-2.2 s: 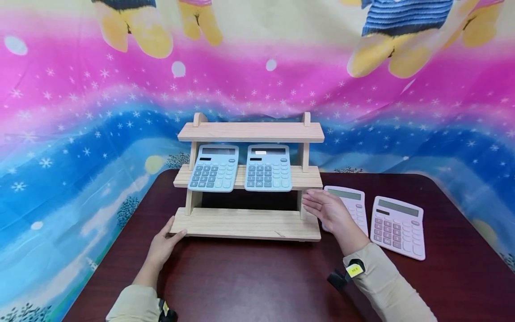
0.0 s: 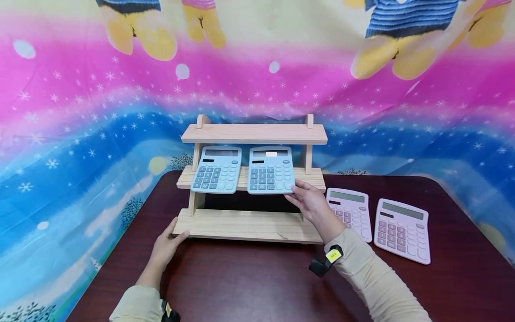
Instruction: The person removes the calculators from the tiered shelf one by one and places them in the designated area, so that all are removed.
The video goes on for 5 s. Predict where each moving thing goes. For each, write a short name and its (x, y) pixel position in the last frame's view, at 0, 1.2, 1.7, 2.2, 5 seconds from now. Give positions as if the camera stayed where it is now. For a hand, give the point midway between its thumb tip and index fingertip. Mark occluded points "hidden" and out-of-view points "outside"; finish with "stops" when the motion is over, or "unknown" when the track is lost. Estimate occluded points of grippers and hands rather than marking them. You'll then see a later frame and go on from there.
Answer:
light blue calculator: (271, 171) (289, 186) (301, 199) (317, 219) hidden
right hand: (294, 183) (318, 202) (332, 217) (351, 239) unknown

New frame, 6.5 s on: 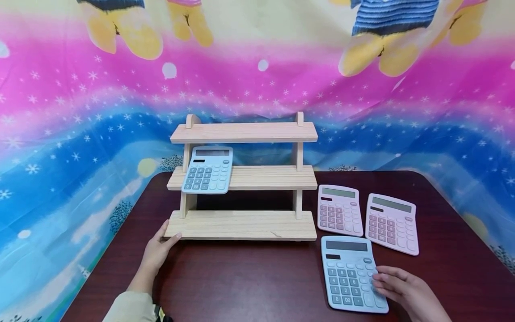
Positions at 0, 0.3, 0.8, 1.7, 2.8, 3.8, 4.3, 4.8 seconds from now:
right hand: (382, 276) (368, 261) (348, 248) (306, 222) (259, 185) (233, 172) (233, 172) (229, 174)

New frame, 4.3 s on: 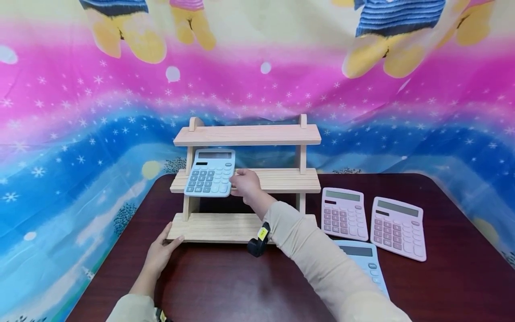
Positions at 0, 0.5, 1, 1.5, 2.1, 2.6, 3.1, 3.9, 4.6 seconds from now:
light blue calculator: (211, 173) (211, 172) (210, 172) (211, 173) (222, 174) (234, 182) (251, 187) (290, 202) (329, 226)
right hand: (235, 174) (232, 177) (228, 178) (231, 177) (244, 178) (259, 186) (279, 193) (320, 211) (360, 238)

